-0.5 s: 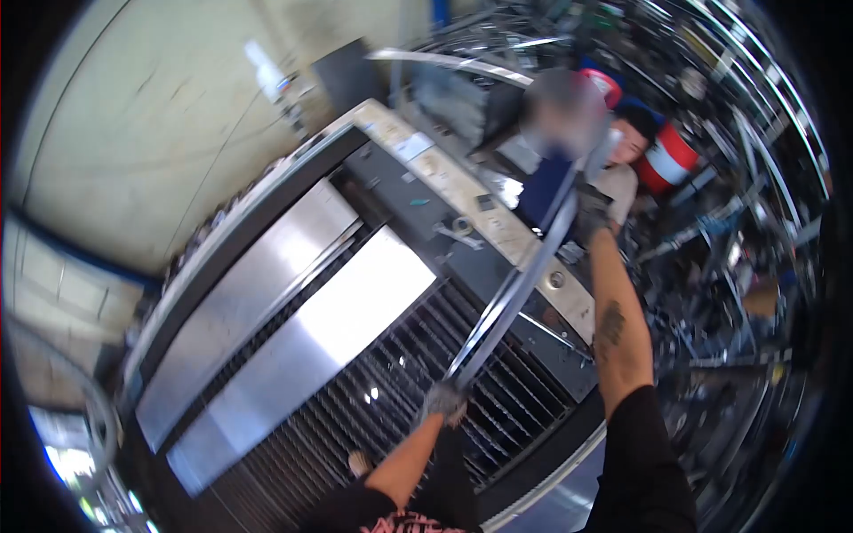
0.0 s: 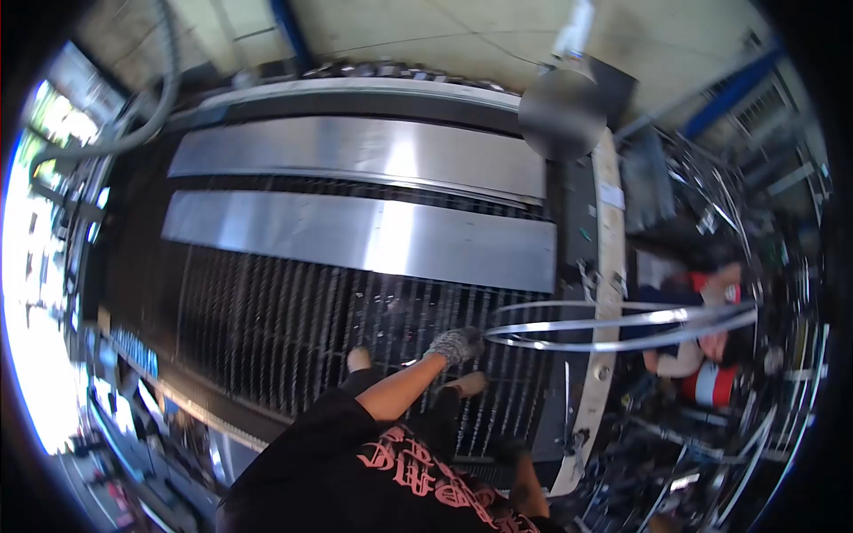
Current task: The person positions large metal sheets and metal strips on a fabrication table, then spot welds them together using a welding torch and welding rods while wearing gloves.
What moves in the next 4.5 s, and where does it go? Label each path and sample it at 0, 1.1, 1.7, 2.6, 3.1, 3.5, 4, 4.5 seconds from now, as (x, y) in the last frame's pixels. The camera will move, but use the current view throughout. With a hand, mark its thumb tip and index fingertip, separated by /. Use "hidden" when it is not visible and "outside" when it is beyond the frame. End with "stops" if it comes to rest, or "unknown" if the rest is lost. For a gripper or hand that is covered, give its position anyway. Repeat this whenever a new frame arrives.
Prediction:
long steel sheet with small holes: (371, 236) (371, 236) (371, 236) (285, 222) (283, 190) (307, 157) (300, 156) (268, 163)
left hand: (482, 349)/(477, 338) (186, 260)/(192, 264) (223, 248)/(226, 253) (236, 216)/(241, 218) (237, 172)/(239, 174) (256, 153)/(257, 157) (256, 187)/(256, 195) (253, 177)/(263, 179)
right hand: (492, 449)/(497, 447) (296, 200)/(300, 206) (275, 236)/(271, 240) (296, 224)/(301, 227) (299, 167)/(302, 172) (300, 163)/(303, 163) (322, 196)/(321, 197) (292, 193)/(300, 193)

